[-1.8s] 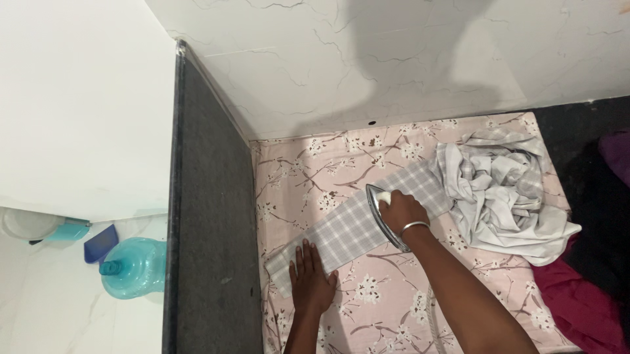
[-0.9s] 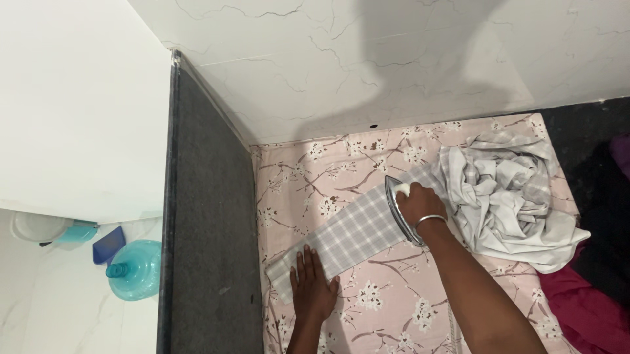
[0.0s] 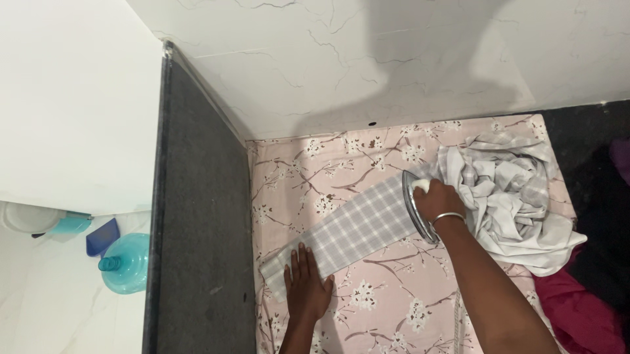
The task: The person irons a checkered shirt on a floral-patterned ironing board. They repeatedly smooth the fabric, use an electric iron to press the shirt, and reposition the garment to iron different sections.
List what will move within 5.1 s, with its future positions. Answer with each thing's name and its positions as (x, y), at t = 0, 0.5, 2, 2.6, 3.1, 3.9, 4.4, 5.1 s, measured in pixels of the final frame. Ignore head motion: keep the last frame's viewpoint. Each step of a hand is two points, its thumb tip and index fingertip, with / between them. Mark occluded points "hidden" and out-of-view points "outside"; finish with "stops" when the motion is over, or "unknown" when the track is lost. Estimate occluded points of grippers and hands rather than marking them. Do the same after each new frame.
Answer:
electric iron with white handle: (419, 205) (425, 200) (426, 221) (390, 246) (388, 237) (371, 247) (360, 245) (365, 248)
left hand: (330, 276)/(306, 250) (330, 277)/(306, 250) (331, 287)/(299, 259) (322, 299)/(293, 272) (321, 300)/(293, 276) (318, 297)/(294, 275) (305, 290)/(271, 264) (307, 289)/(272, 265)
right hand: (417, 190)/(430, 192) (425, 181)/(437, 186) (425, 206)/(436, 208) (385, 234)/(395, 235) (383, 225)/(396, 226) (365, 239)/(377, 236) (352, 235)/(365, 233) (361, 240)/(376, 240)

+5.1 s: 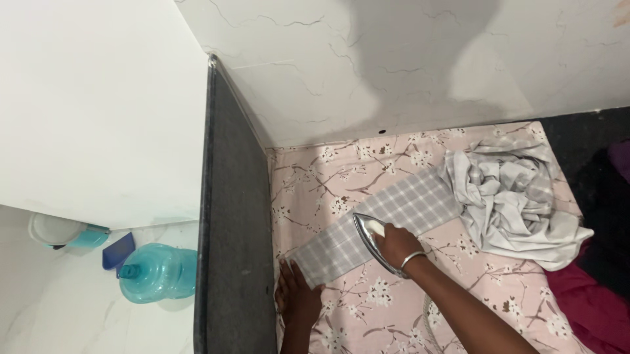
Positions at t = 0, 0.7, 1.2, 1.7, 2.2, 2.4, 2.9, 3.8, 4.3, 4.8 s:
electric iron with white handle: (378, 243) (353, 236) (341, 253) (334, 258) (319, 270) (318, 274) (302, 279) (298, 280) (322, 260) (338, 244)
left hand: (323, 284)/(288, 261) (321, 283)/(287, 260) (321, 285)/(288, 264) (308, 291)/(288, 275) (306, 317)/(291, 292) (298, 322)/(290, 293) (292, 324)/(278, 294) (290, 326)/(277, 295) (311, 304)/(288, 284) (319, 282)/(294, 259)
right hand: (374, 234)/(387, 236) (349, 229)/(363, 230) (337, 250)/(349, 248) (329, 255)/(341, 251) (315, 268)/(326, 262) (314, 268)/(327, 266) (297, 281)/(312, 275) (292, 281)/(305, 277) (322, 258)/(334, 256) (338, 245)/(351, 245)

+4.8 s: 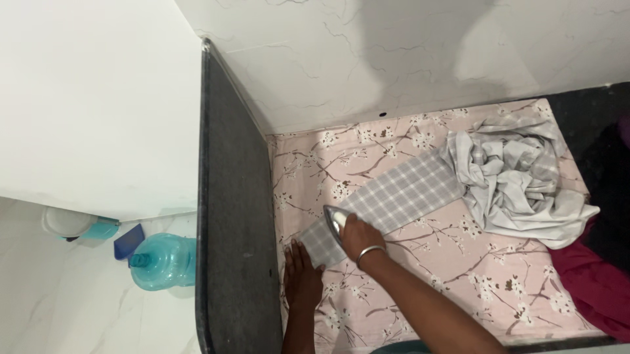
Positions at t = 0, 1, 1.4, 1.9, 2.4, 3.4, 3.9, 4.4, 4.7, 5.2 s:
electric iron with white handle: (341, 228) (394, 210) (418, 191) (427, 190) (436, 180) (522, 252) (585, 280) (574, 266) stops
left hand: (323, 267)/(298, 245) (322, 266)/(298, 244) (321, 267)/(297, 245) (321, 268)/(296, 246) (322, 267)/(297, 245) (313, 267)/(290, 248) (313, 268)/(290, 249) (317, 265)/(301, 249) (317, 269)/(300, 252) (322, 259)/(318, 260)
right hand: (340, 228)/(354, 229) (391, 202)/(403, 206) (418, 183)/(431, 187) (426, 182)/(439, 185) (437, 170)/(449, 175) (504, 265)/(507, 256) (537, 300)/(546, 289) (600, 298)/(598, 283) (567, 218)/(565, 213) (447, 179)/(462, 161)

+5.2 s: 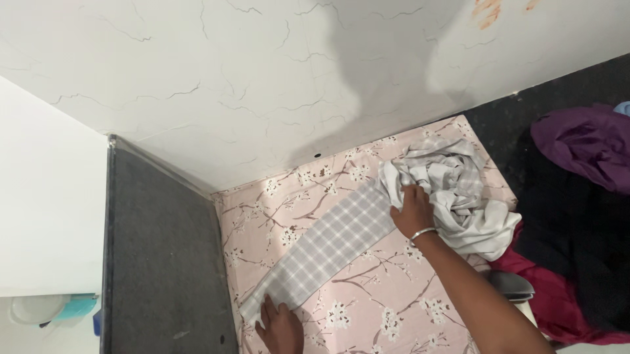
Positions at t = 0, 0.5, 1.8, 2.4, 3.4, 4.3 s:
grey and white checkered shirt: (431, 205) (435, 201) (346, 290) (319, 286) (318, 286) (310, 307)
left hand: (290, 314)/(286, 315) (371, 322)/(370, 318) (256, 313)/(253, 304) (275, 285)/(265, 271) (264, 282)/(264, 277) (230, 304)/(224, 298)
right hand: (393, 210)/(402, 190) (387, 211)/(387, 194) (405, 249)/(408, 228) outside (426, 203)/(418, 190) (451, 203)/(448, 200)

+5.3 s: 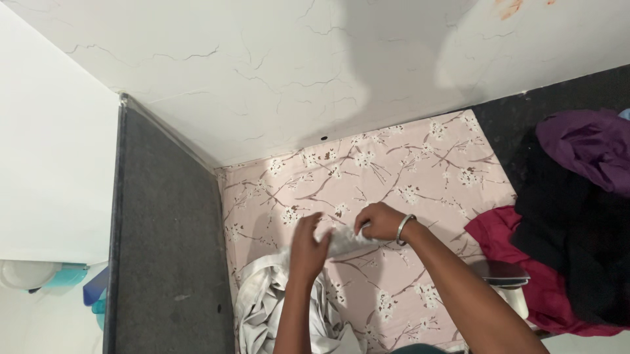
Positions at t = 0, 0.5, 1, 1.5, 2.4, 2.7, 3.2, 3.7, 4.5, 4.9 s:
electric iron with white handle: (506, 283) (506, 283) (506, 283) (506, 283) (506, 283) (506, 283) (506, 283) (506, 283) (469, 245) (447, 150)
grey and white checkered shirt: (281, 300) (276, 306) (298, 322) (274, 324) (277, 318) (284, 313) (292, 314) (294, 316) stops
left hand: (331, 229)/(322, 214) (313, 273)/(312, 258) (316, 252)/(311, 248) (348, 232)/(351, 230) (347, 214)/(335, 211) (354, 202)/(342, 192) (355, 229)/(339, 225) (355, 247)/(338, 232) (364, 266)/(353, 237) (362, 267)/(351, 239)
right hand: (365, 232)/(357, 232) (367, 215)/(359, 212) (363, 240)/(351, 237) (365, 234)/(358, 209) (386, 236)/(393, 230) (384, 234)/(395, 238) (390, 241)/(389, 228) (472, 329)/(474, 325) (468, 249)/(478, 250) (445, 153)/(453, 152)

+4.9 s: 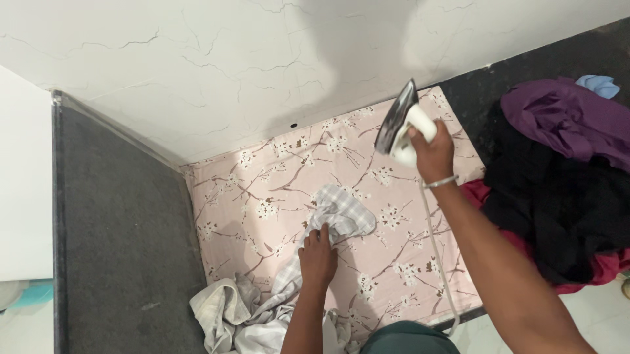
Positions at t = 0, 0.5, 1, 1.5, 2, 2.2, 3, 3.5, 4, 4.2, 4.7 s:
electric iron with white handle: (405, 125) (368, 205) (342, 209) (333, 195) (331, 199) (335, 199) (336, 195) (335, 195) (336, 197) (338, 199) (340, 202)
right hand: (410, 132)/(419, 130) (363, 198)/(371, 192) (339, 204)/(348, 201) (330, 191)/(340, 190) (327, 194)/(338, 191) (328, 192)/(337, 190) (330, 187)/(340, 188) (330, 187)/(340, 189) (330, 189)/(341, 190) (333, 192)/(343, 191) (335, 193)/(345, 194)

